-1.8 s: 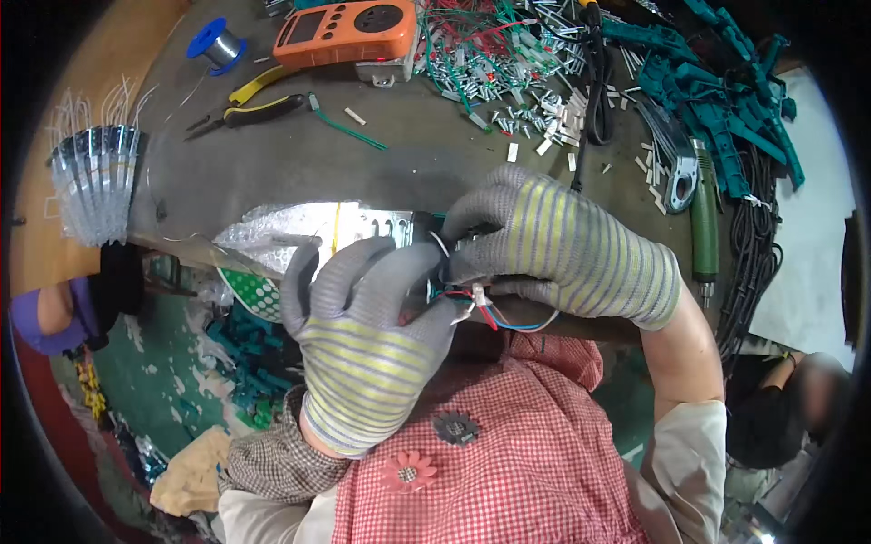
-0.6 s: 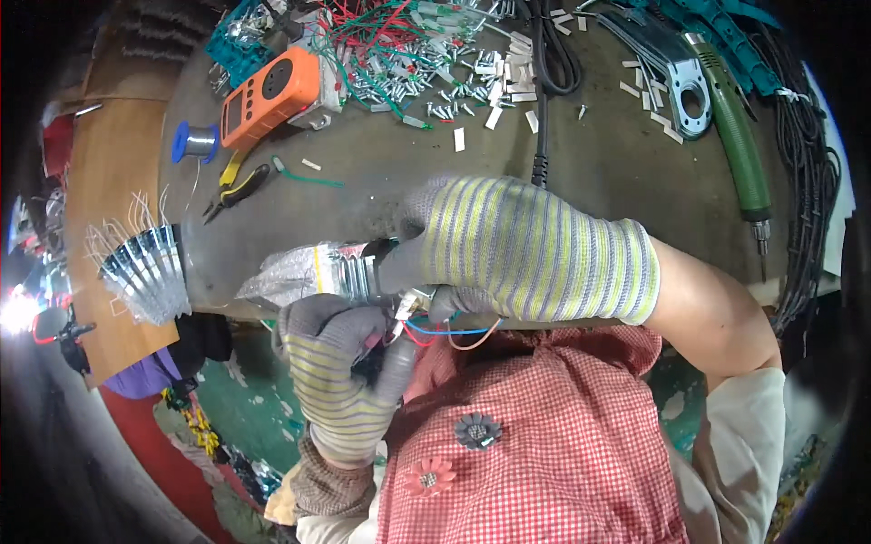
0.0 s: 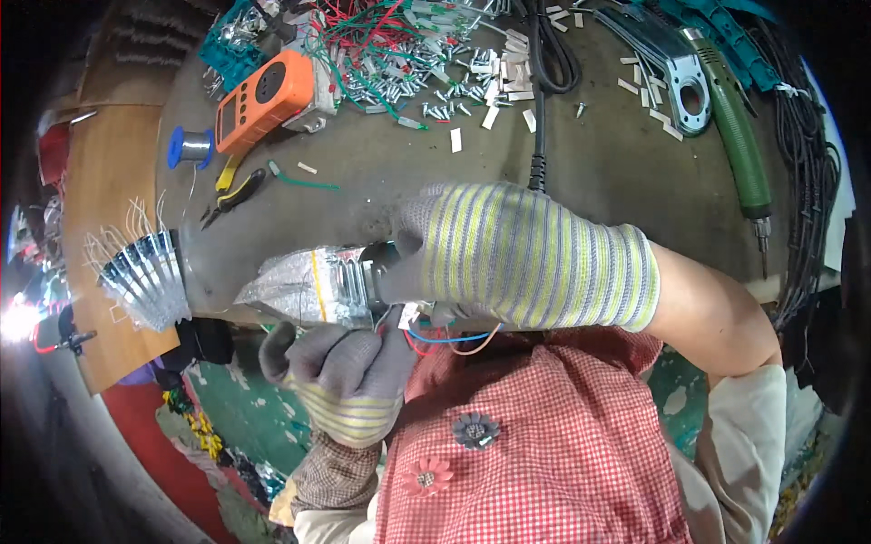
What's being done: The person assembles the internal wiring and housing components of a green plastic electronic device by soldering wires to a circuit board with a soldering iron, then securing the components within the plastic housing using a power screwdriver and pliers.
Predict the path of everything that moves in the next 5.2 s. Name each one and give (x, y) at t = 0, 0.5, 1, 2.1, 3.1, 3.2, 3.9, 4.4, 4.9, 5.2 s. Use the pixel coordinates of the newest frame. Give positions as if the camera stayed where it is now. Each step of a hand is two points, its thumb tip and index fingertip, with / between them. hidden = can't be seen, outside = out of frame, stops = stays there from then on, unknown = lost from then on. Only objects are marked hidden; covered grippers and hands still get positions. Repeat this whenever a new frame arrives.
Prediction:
bubble-wrapped metal heating blade assembly: (335, 284) (326, 261) (298, 276) (298, 285) (280, 298) (276, 297) (323, 253) (316, 254) (318, 245) (317, 244)
teal lower handle shell: hidden hidden (477, 267) (477, 267) (464, 256) (464, 253) (460, 243) (455, 258) (455, 251) (450, 246)
left hand: (397, 343)/(408, 339) (421, 342)/(411, 314) (420, 319)/(443, 260) (415, 301)/(413, 244) (385, 332)/(366, 272) (384, 347)/(370, 300) (465, 366)/(456, 308) (450, 338)/(428, 290) (440, 335)/(425, 284) (434, 333)/(426, 281)
right hand: (439, 308)/(392, 277) (438, 291)/(417, 266) (502, 347)/(506, 333) (524, 276)/(507, 237) (462, 280)/(410, 239) (463, 278)/(414, 232) (456, 251)/(417, 213) (445, 254)/(405, 225) (443, 247)/(406, 210) (434, 245)/(405, 206)

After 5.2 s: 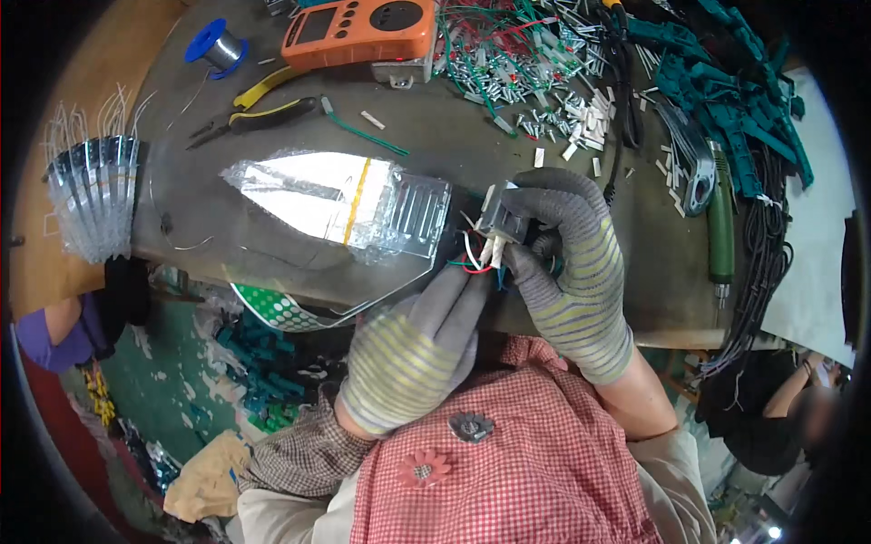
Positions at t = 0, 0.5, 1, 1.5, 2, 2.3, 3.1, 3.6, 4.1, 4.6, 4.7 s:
bubble-wrapped metal heating blade assembly: (369, 204) (370, 198) (373, 195) (372, 194) (398, 259) (393, 263) (300, 253) (291, 247) (272, 271) (232, 310) (232, 310)
teal lower handle shell: (539, 248) (540, 243) (537, 249) (532, 258) (522, 268) (527, 246) (534, 251) (563, 245) (558, 245) stops
black power cord with plug: (626, 106) (626, 106) (626, 106) (626, 106) (626, 106) (626, 106) (626, 106) (633, 68) outside outside outside
left hand: (460, 332)/(474, 277) (462, 331)/(476, 274) (458, 323)/(469, 281) (442, 328)/(471, 277) (406, 304)/(428, 201) (415, 309)/(444, 201) (439, 304)/(485, 285) (453, 285)/(504, 272) (423, 295)/(473, 279) (267, 329)/(263, 315) (279, 331)/(278, 315)
right hand: (513, 243)/(514, 198) (509, 240)/(512, 196) (510, 239)/(507, 198) (502, 258)/(487, 221) (511, 281)/(496, 219) (510, 288)/(483, 234) (557, 187)/(549, 143) (640, 3)/outside outside outside outside

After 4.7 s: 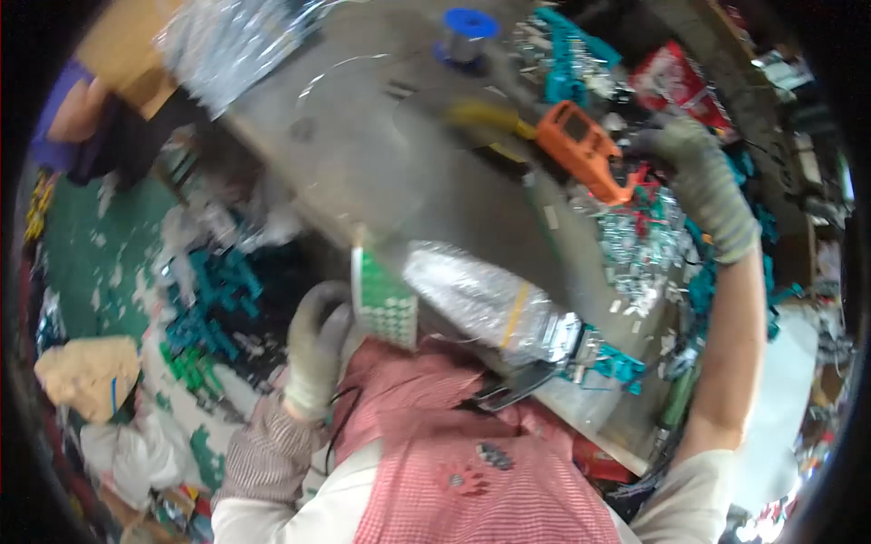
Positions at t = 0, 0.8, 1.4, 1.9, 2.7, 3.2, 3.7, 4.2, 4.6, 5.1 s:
bubble-wrapped metal heating blade assembly: (504, 309) (504, 309) (504, 309) (504, 309) (504, 309) (582, 326) (536, 294) (524, 291) (530, 291) (562, 298)
black power cord with plug: (694, 231) (698, 212) (698, 212) (698, 212) (698, 212) (698, 212) (698, 212) (704, 207) (751, 366) (691, 386)
green dotted sticker sheet: (384, 298) (382, 297) (369, 280) (387, 320) (393, 299) (391, 292) (388, 284) stops
left hand: (344, 314)/(347, 298) (379, 325)/(382, 299) (392, 313)/(383, 298) (383, 317)/(387, 305) (383, 320)/(381, 310) (483, 327)/(522, 301) (537, 361)/(585, 358) (542, 358)/(591, 363) (535, 363)/(575, 365) (541, 367)/(565, 368)
right hand: (651, 158)/(632, 146) (571, 220)/(552, 182) (391, 320)/(396, 305) (409, 313)/(411, 297) (437, 294)/(444, 277) (605, 420)/(609, 414) (577, 387)/(585, 385) (629, 201)/(646, 165) (748, 378)/(762, 345) (674, 424)/(678, 400)

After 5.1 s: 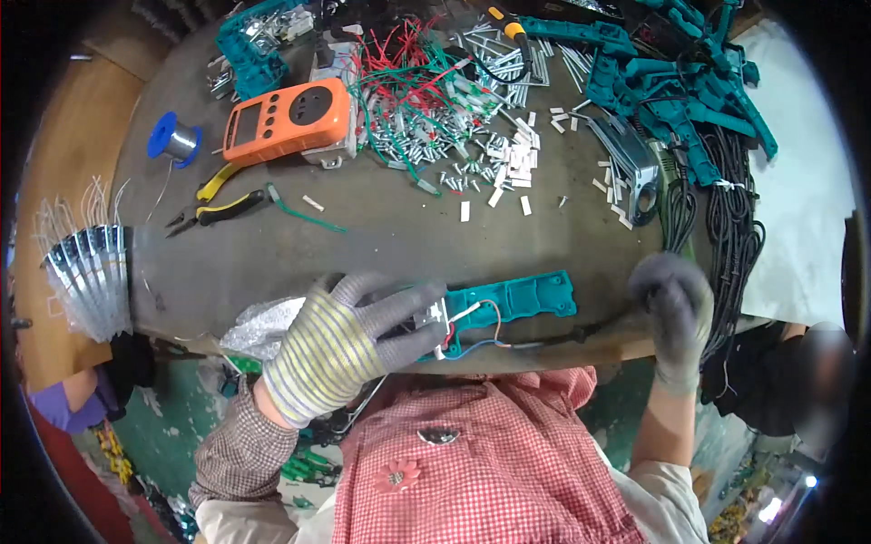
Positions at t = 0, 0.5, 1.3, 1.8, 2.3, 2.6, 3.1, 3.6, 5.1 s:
bubble-wrapped metal heating blade assembly: (279, 324) (286, 317) (281, 322) (277, 329) (272, 329) (273, 326) (270, 332) (303, 331) (310, 330)
teal lower handle shell: (506, 301) (512, 299) (509, 297) (489, 300) (478, 301) (479, 301) (480, 301) (493, 304) (516, 294)
left hand: (401, 349)/(436, 330) (399, 351)/(435, 333) (398, 350)/(436, 329) (403, 350)/(437, 326) (404, 352)/(437, 329) (408, 354)/(441, 333) (411, 351)/(441, 331) (441, 352)/(457, 298) (444, 352)/(469, 311)
right hand: (665, 301)/(655, 260) (591, 304)/(589, 288) (584, 308)/(581, 283) (534, 303)/(522, 290) (510, 310)/(500, 289) (518, 329)/(508, 312) (498, 337)/(470, 316) (490, 342)/(475, 323) (705, 134)/(710, 104)

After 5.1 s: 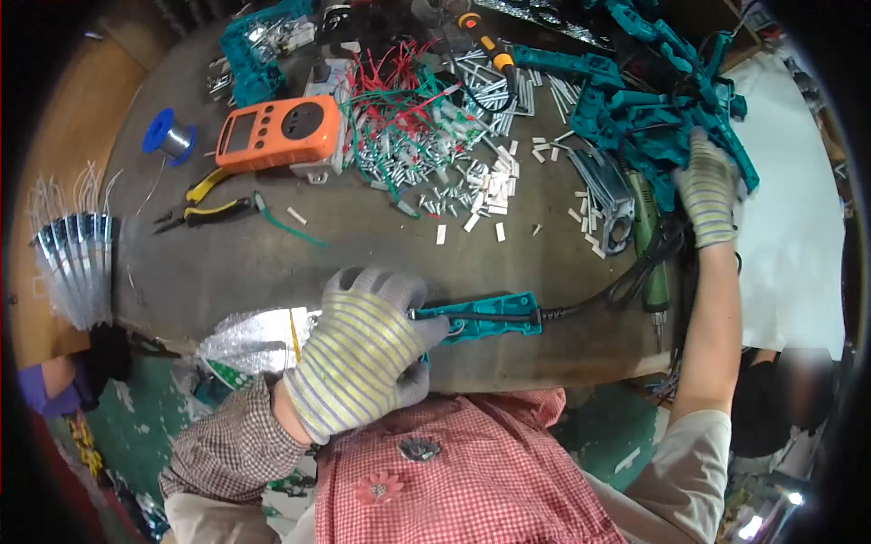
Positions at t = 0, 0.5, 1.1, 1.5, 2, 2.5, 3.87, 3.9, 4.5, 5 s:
bubble-wrapped metal heating blade assembly: (286, 337) (283, 343) (212, 354) (247, 369) (261, 372) (261, 399) (309, 374) stops
teal lower handle shell: (483, 317) (479, 320) (383, 368) hidden hidden hidden hidden hidden hidden hidden
teal upper handle cover: (694, 143) (709, 274) (432, 342) (428, 340) (432, 329) (400, 348) (426, 324) stops
long silver screw: hidden hidden hidden hidden hidden hidden (508, 208) (508, 208) (425, 351) (417, 346)
left hand: (412, 368)/(438, 331) (408, 367)/(432, 329) (383, 327)/(408, 278) (406, 378)/(417, 277) (396, 379)/(405, 276) (397, 368)/(385, 253) (415, 292)/(434, 224) (424, 268)/(450, 205) (399, 279)/(433, 246) (436, 300)/(459, 285)
right hand: (689, 167)/(696, 137) (705, 272)/(678, 234) (448, 354)/(459, 298) (454, 345)/(450, 293) (454, 278)/(471, 279) (405, 285)/(413, 281) (518, 208)/(520, 201) (512, 220)/(512, 211) (463, 368)/(449, 353) (445, 369)/(450, 352)

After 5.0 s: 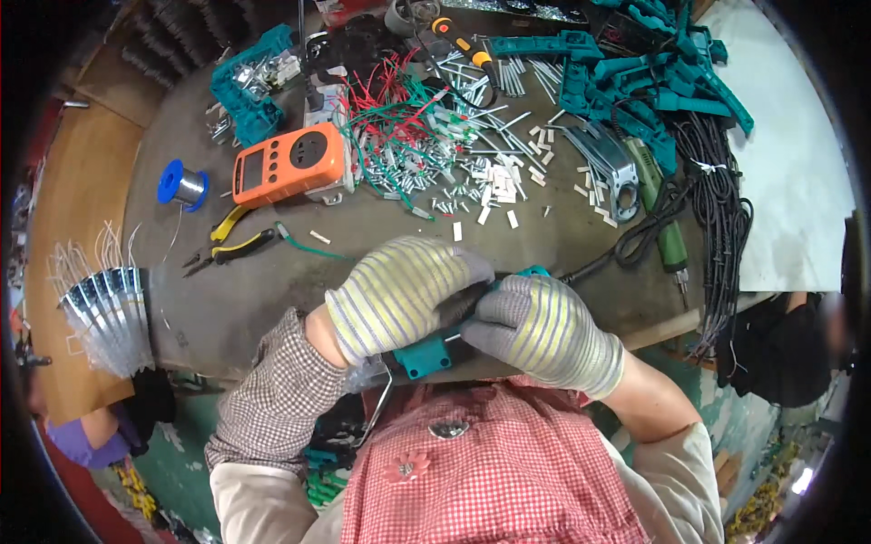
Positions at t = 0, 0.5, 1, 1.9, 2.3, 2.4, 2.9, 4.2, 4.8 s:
teal upper handle cover: (433, 351) (433, 351) (433, 351) (433, 351) (433, 351) (433, 351) (433, 351) (498, 298) (526, 296)
left hand: (464, 292)/(483, 275) (461, 214)/(462, 205) (408, 243)/(411, 232) (429, 226)/(422, 208) (433, 223)/(428, 204) (435, 222)/(433, 202) (382, 345)/(377, 332) (472, 324)/(491, 286) (508, 319)/(516, 270)
right hand: (482, 355)/(485, 338) (500, 340)/(498, 327) (557, 225)/(539, 200) (541, 258)/(525, 221) (527, 251)/(513, 213) (514, 214)/(501, 183) (485, 335)/(476, 316) (562, 307)/(560, 288) (678, 227)/(715, 177)

